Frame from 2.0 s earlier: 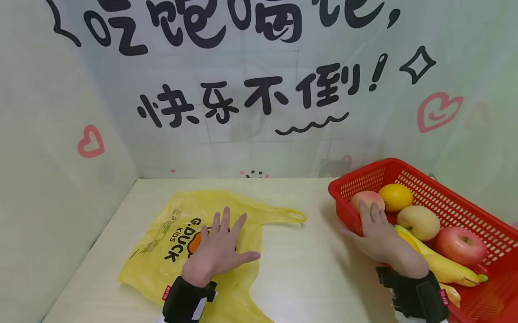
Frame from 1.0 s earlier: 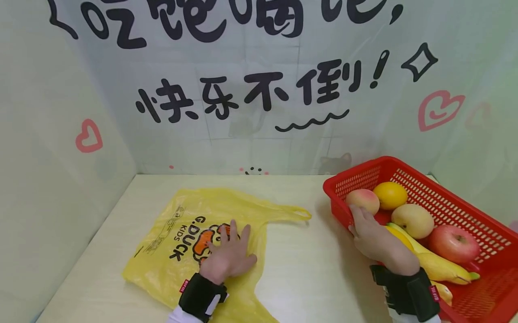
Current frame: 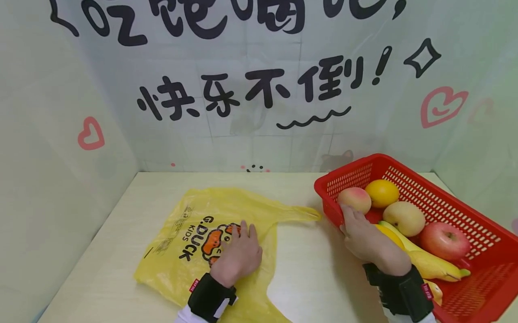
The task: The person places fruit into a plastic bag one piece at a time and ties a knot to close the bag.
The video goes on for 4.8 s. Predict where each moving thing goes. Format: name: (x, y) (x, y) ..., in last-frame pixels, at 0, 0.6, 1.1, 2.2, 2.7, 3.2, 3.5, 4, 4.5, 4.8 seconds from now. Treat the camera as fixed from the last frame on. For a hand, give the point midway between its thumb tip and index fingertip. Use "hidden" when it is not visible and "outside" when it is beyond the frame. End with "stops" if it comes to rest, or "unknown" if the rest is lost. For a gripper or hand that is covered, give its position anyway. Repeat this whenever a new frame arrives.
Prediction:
yellow plastic bag: (216, 249) (215, 248) (218, 248) (233, 247) (234, 242) (232, 245) (235, 246) (233, 242) stops
left hand: (252, 231) (249, 231) (246, 225) (233, 209) (211, 195) (210, 197) (220, 206) (227, 210) stops
right hand: (330, 218) (328, 217) (284, 228) (258, 250) (264, 257) (261, 254) (259, 242) (274, 223) (294, 209) (308, 202)

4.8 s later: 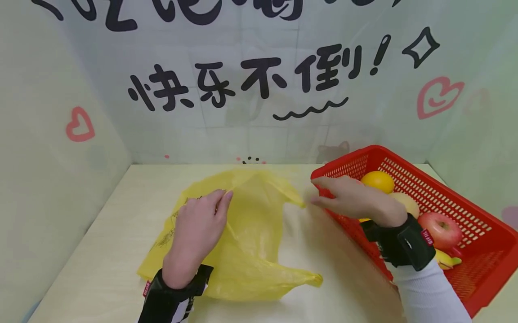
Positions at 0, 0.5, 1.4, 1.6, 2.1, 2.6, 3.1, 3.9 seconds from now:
pink and yellow peach: (350, 193) (350, 193) (349, 190) (348, 190) (349, 188) (351, 176) (323, 175) (265, 229)
right hand: (305, 195) (331, 182) (331, 189) (332, 191) (334, 190) (340, 174) (315, 176) (260, 224)

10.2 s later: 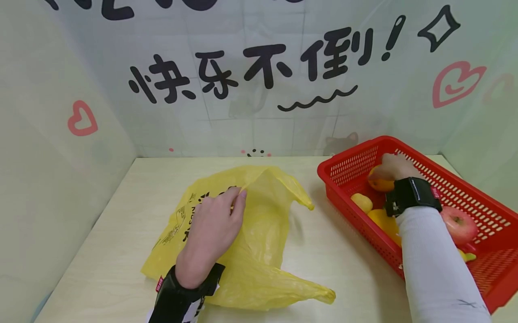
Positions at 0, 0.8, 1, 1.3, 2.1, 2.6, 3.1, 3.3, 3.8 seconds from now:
orange-yellow lemon: (384, 178) (385, 178) (385, 177) (383, 177) (378, 168) (375, 152) (344, 152) (328, 156) (290, 188)
right hand: (364, 174) (369, 170) (367, 170) (363, 172) (361, 163) (362, 145) (335, 145) (320, 151) (284, 184)

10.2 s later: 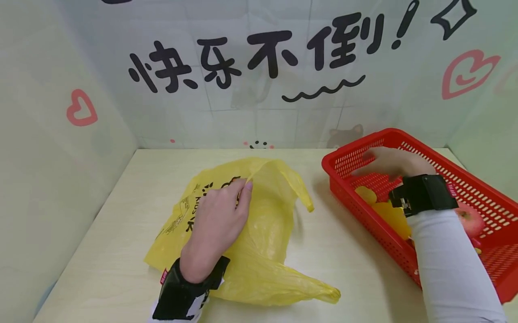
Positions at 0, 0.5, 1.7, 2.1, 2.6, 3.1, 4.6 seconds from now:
small pale yellow fruit: (366, 196) (366, 196) (365, 194) (365, 193) (372, 178) (367, 169) (268, 211)
right hand: (348, 168) (344, 174) (345, 192) (344, 189) (353, 178) (349, 169) (259, 211)

